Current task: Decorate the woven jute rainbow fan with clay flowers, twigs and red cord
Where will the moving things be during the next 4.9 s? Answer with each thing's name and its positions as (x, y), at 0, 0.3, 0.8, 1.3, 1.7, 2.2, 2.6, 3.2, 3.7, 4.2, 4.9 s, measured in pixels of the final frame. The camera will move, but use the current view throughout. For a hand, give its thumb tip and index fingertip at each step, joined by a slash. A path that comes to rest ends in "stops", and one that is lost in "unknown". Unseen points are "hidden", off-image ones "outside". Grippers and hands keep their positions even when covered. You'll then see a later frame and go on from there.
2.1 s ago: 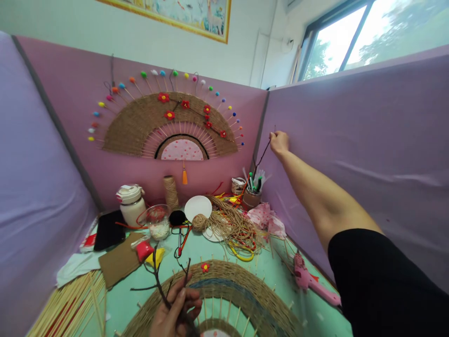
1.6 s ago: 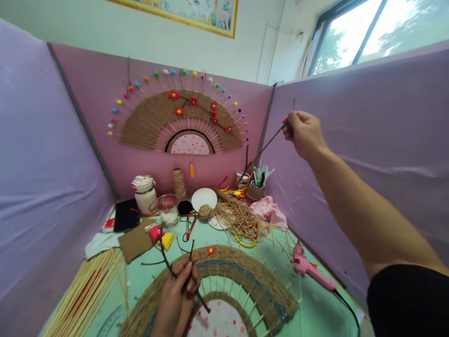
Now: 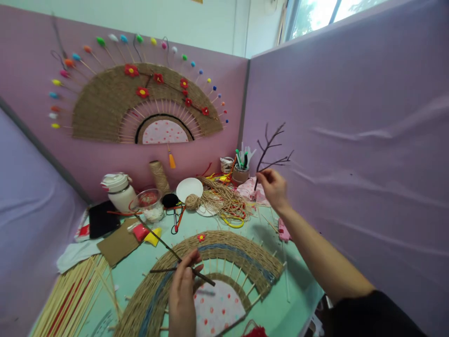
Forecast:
forked brown twig: (179, 260) (180, 258) (177, 258) (186, 257) (202, 268) (234, 251) (238, 253) (221, 241) (185, 251) (189, 251) (176, 252)
dark many-branched twig: (267, 153) (258, 156) (249, 150) stops
green and black pruning shears: (241, 159) (241, 159) (241, 159) (241, 159) (241, 159) (241, 159) (241, 159) (241, 159) (241, 159) (239, 155) (210, 201)
left hand: (188, 264)/(193, 253) (189, 264)/(194, 255) (188, 262)/(192, 255) (207, 274)/(203, 248) (237, 301)/(223, 257) (217, 296)/(224, 293) (228, 273)/(231, 269) (225, 254)/(226, 248) (195, 252)/(201, 261) (198, 253)/(204, 261) (188, 251)/(191, 244)
right hand: (256, 175)/(256, 177) (254, 158)/(255, 156) (246, 159)/(248, 157) unknown

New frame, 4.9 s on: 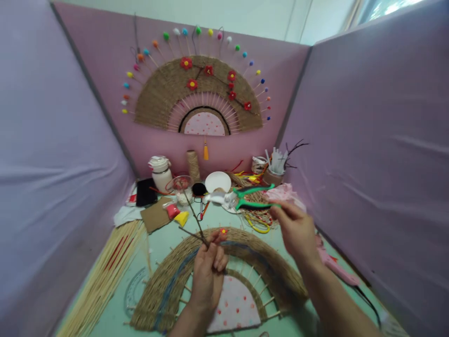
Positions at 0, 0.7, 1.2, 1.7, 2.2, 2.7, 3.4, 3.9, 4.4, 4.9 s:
forked brown twig: (203, 238) (203, 241) (196, 242) (203, 232) (206, 230) (207, 239) (225, 253) (242, 256) (257, 262) (252, 252)
green and black pruning shears: (240, 198) (219, 235) (223, 238) (234, 228) (230, 239) (230, 246) (242, 261) (258, 263) (288, 249) (265, 242)
left hand: (215, 240)/(217, 234) (216, 239)/(215, 248) (213, 238)/(210, 236) (209, 233)/(216, 232) (209, 230)/(216, 239) (213, 240)/(219, 249) (238, 258)/(237, 269) (256, 258)/(253, 272) (259, 244)/(258, 252) (241, 243)/(241, 247)
right hand: (272, 204)/(269, 200) (229, 247)/(230, 226) (230, 250)/(232, 233) (230, 248)/(237, 224) (232, 269)/(227, 236) (235, 278)/(226, 244) (256, 299)/(233, 263) (270, 298)/(251, 271) (293, 275)/(285, 261) (269, 269)/(267, 241)

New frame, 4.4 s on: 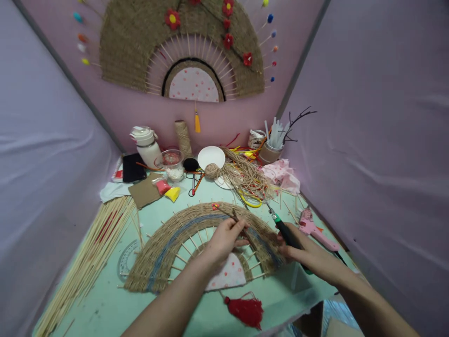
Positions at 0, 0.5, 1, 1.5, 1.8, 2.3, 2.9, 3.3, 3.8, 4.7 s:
forked brown twig: (246, 234) (242, 225) (239, 221) (238, 220) (235, 219) (236, 219) (235, 214) stops
green and black pruning shears: (278, 222) (256, 216) (254, 206) (251, 204) (253, 205) (255, 210) (255, 211) (255, 212) (265, 203) (268, 190)
left hand: (249, 218)/(248, 226) (231, 217)/(231, 221) (229, 216)/(229, 217) (232, 225)/(235, 223) (213, 219)/(216, 216) (215, 215)/(218, 219) (216, 214)/(218, 216) (216, 213)/(220, 213) (237, 236)/(237, 218) (216, 218)/(219, 215)
right hand: (279, 245)/(273, 233) (257, 241)/(258, 215) (249, 224)/(247, 216) (246, 221)/(245, 213) (247, 221)/(246, 212) (249, 227)/(255, 210) (249, 230)/(255, 210) (249, 230)/(254, 210) (255, 222)/(261, 203) (256, 207)/(260, 190)

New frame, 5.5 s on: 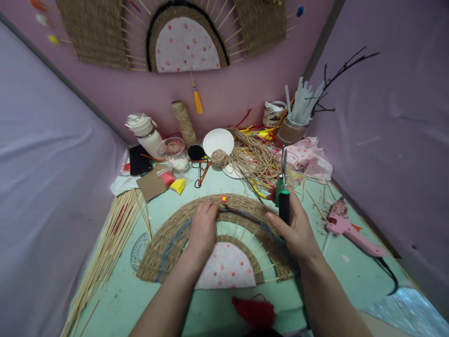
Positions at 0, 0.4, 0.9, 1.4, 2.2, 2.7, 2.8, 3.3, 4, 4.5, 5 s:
green and black pruning shears: (283, 189) (286, 188) (286, 188) (285, 188) (289, 189) (297, 188) (307, 187) (335, 186) (334, 186) (331, 186) (325, 186)
thin straight twig piece: (251, 184) (251, 184) (251, 184) (251, 184) (251, 184) (251, 184) (251, 184) (251, 184) (252, 187) (248, 176) (231, 195)
left hand: (219, 210)/(222, 212) (221, 209)/(224, 211) (225, 205)/(228, 206) (224, 205)/(227, 205) (264, 243)/(251, 212) unknown
right hand: (266, 210)/(272, 188) (268, 209)/(274, 186) (268, 211)/(276, 185) (268, 212)/(275, 185) (269, 212)/(276, 190) (276, 211)/(284, 184) (283, 209)/(292, 183) (303, 209)/(311, 185) (306, 208)/(311, 187) (303, 209)/(308, 188) (299, 209)/(302, 188)

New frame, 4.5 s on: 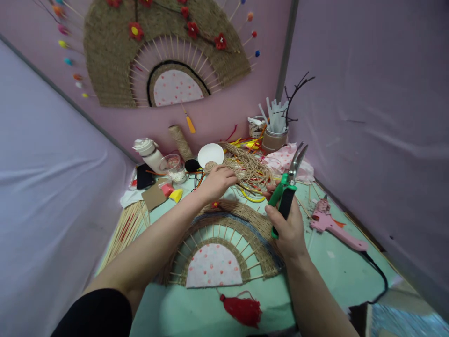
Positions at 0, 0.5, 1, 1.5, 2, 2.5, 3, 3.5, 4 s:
green and black pruning shears: (288, 183) (285, 183) (277, 182) (273, 184) (269, 185) stops
thin straight twig piece: (235, 183) (218, 200) (195, 193) (204, 215) (205, 216) (207, 215) (209, 214) (200, 218) (190, 224)
left hand: (234, 182)/(238, 183) (205, 201)/(212, 198) (186, 201)/(191, 199) (199, 217)/(203, 214) (199, 219)/(202, 217) (199, 219)/(203, 216) (202, 218)/(206, 216) (191, 217)/(194, 212) (179, 219)/(182, 219)
right hand: (266, 203)/(273, 186) (265, 205)/(270, 187) (259, 203)/(264, 189) (256, 205)/(260, 191) (254, 207)/(259, 191) stops

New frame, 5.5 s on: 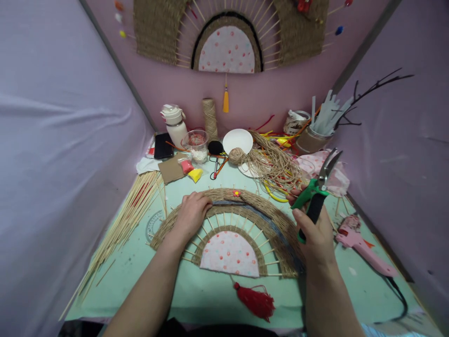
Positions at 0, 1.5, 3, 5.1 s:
thin straight twig piece: (219, 200) (218, 196) (221, 203) (232, 197)
left hand: (211, 204)/(211, 206) (208, 191)/(208, 194) (216, 203)/(215, 206) (211, 202)/(213, 203)

